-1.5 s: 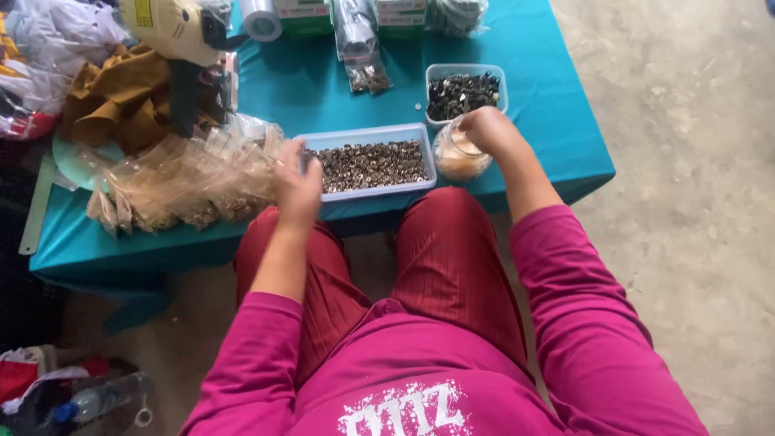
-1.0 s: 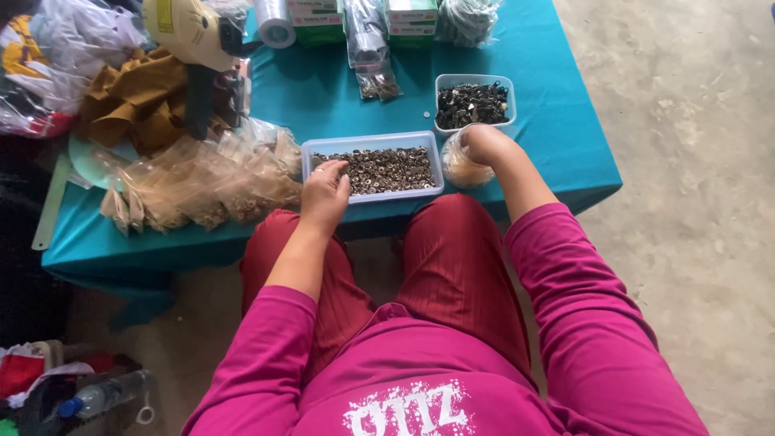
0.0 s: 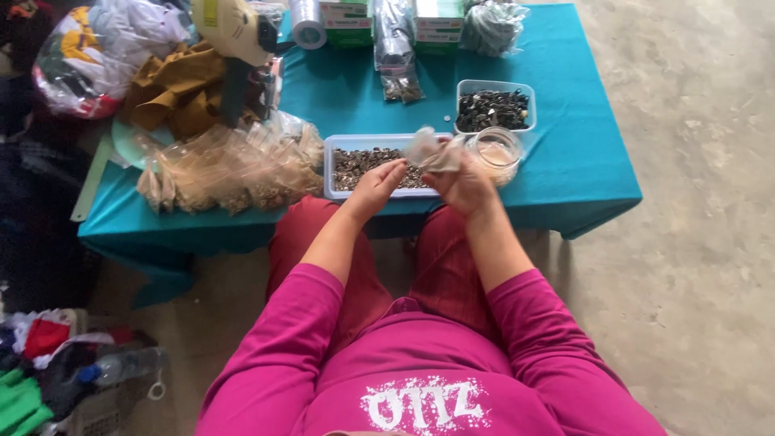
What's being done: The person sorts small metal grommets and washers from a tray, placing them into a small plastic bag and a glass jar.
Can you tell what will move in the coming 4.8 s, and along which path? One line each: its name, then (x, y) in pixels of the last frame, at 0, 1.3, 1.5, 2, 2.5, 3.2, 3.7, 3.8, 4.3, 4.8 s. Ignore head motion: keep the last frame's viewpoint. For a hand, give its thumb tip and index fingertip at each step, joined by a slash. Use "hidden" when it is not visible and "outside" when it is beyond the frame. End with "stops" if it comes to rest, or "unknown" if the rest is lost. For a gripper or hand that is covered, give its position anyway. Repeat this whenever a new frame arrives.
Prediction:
small clear plastic zip bag: (431, 151) (399, 187) (390, 202) (388, 215) (383, 227) (375, 229) (376, 191) (372, 177) (371, 161) (375, 162)
left hand: (402, 169)/(408, 162) (407, 182)/(410, 178) (399, 171)/(409, 189) (410, 200)/(414, 187) (408, 222)/(417, 210) (400, 226)/(409, 217) (391, 185)/(396, 171) (383, 170)/(382, 153) (389, 172)/(371, 143) (387, 175)/(371, 145)
right hand: (444, 146)/(440, 138) (405, 177)/(403, 175) (406, 182)/(403, 177) (403, 205)/(397, 203) (403, 221)/(389, 223) (392, 209)/(396, 229) (408, 150)/(401, 148) (408, 154)/(404, 149) (402, 191)/(398, 182) (405, 167)/(400, 154)

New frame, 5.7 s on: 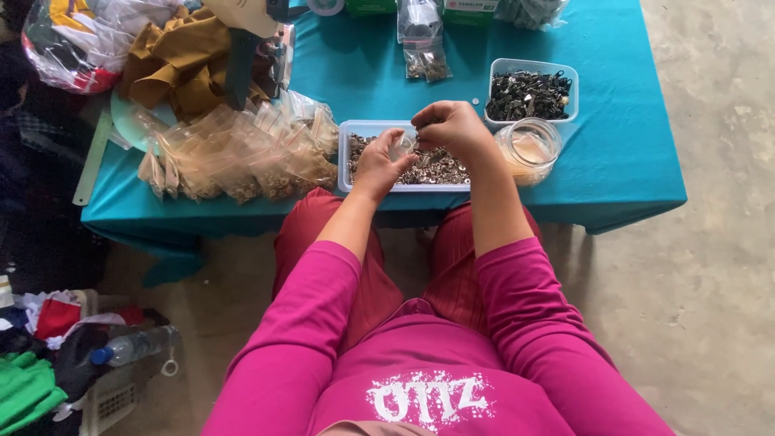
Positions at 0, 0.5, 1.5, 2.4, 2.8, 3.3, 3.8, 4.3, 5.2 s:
left hand: (419, 156)/(405, 131) (416, 160)/(407, 135) (418, 164)/(408, 138) (416, 160)/(408, 139) (415, 149)/(402, 137) (403, 144)/(389, 127) (410, 155)/(398, 132) (412, 167)/(403, 138) (413, 167)/(408, 141)
right hand: (419, 134)/(414, 119) (420, 139)/(414, 124) (422, 140)/(415, 126) (423, 138)/(415, 126) (407, 154)/(408, 143) (413, 172)/(410, 150) (423, 172)/(415, 164) (429, 139)/(424, 126) (421, 143)/(408, 133)

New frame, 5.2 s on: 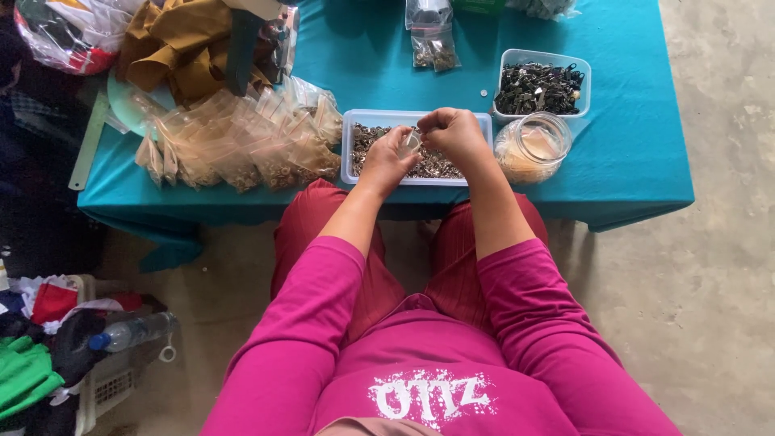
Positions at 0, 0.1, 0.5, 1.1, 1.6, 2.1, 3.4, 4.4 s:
right hand: (427, 137)/(414, 125) (425, 138)/(415, 123) (426, 133)/(415, 124) (430, 132)/(412, 123) (431, 136)/(405, 120) (434, 133)/(422, 121) (432, 127)/(430, 116) (426, 141)/(414, 124)

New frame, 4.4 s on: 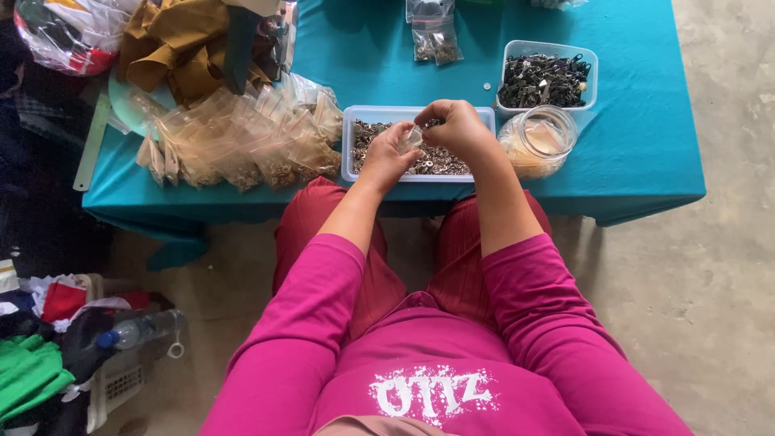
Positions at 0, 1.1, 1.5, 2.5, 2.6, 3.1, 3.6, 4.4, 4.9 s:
small clear plastic zip bag: (409, 138) (408, 136) (408, 136) (408, 135) (408, 135) (407, 136) (407, 134) (389, 128) (409, 137)
left hand: (421, 154)/(417, 127) (421, 152)/(415, 126) (420, 150)/(415, 126) (420, 150)/(415, 125) (420, 149)/(414, 125) (421, 149)/(415, 125) (418, 149)/(414, 123) (402, 124)/(386, 105) (420, 152)/(414, 127)
right hand: (427, 137)/(414, 120) (424, 126)/(418, 108) (423, 127)/(415, 114) (421, 124)/(411, 112) (421, 124)/(411, 112) (420, 123)/(409, 111) (437, 121)/(417, 114) (434, 152)/(423, 145) (432, 135)/(424, 118)

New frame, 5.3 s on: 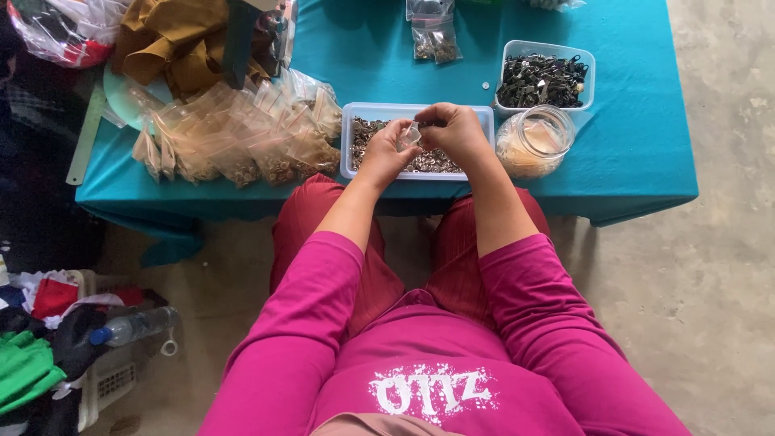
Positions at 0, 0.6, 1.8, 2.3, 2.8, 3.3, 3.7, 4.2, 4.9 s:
small clear plastic zip bag: (408, 137) (410, 135) (422, 128) (422, 137) (413, 142) (327, 57) (330, 78) (323, 86) (323, 86)
left hand: (421, 152)/(416, 126) (421, 152)/(418, 126) (429, 161)/(432, 141) (431, 137)/(432, 122) (419, 133)/(421, 132) (325, 59)/(330, 54) (328, 83)/(327, 71) (323, 62)/(307, 40) (386, 108)/(386, 90)
right hand: (423, 133)/(416, 117) (426, 127)/(417, 115) (423, 116)/(426, 116) (422, 126)/(424, 124) (426, 134)/(426, 121) (447, 143)/(442, 136) (444, 133)/(439, 126) (467, 125)/(464, 117) (536, 142)/(530, 141)

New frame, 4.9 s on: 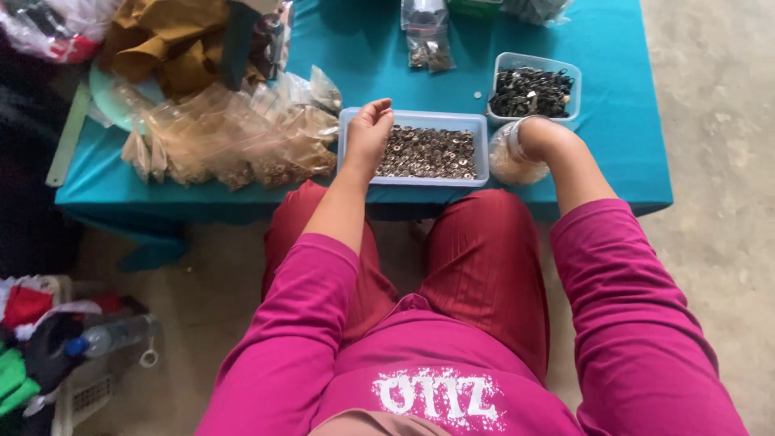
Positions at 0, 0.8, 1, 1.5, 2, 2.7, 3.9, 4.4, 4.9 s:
small clear plastic zip bag: hidden (466, 111) (450, 117) (420, 124) (416, 151) (410, 160) (415, 155) (418, 179) (423, 180)
left hand: (391, 115)/(390, 98) (440, 120)/(453, 127) (428, 121)/(430, 119) (425, 138)/(414, 147) (414, 148)/(414, 158) (408, 141)/(410, 147) (429, 168)/(432, 141) (426, 189)/(436, 160) (418, 189)/(422, 175)
right hand: (529, 153)/(523, 151) (481, 102)/(474, 94) (460, 112)/(458, 102) (440, 128)/(435, 109) (427, 143)/(427, 139) (414, 163)/(416, 159) (433, 148)/(427, 141) (432, 180)/(410, 176) (437, 145)/(404, 177)

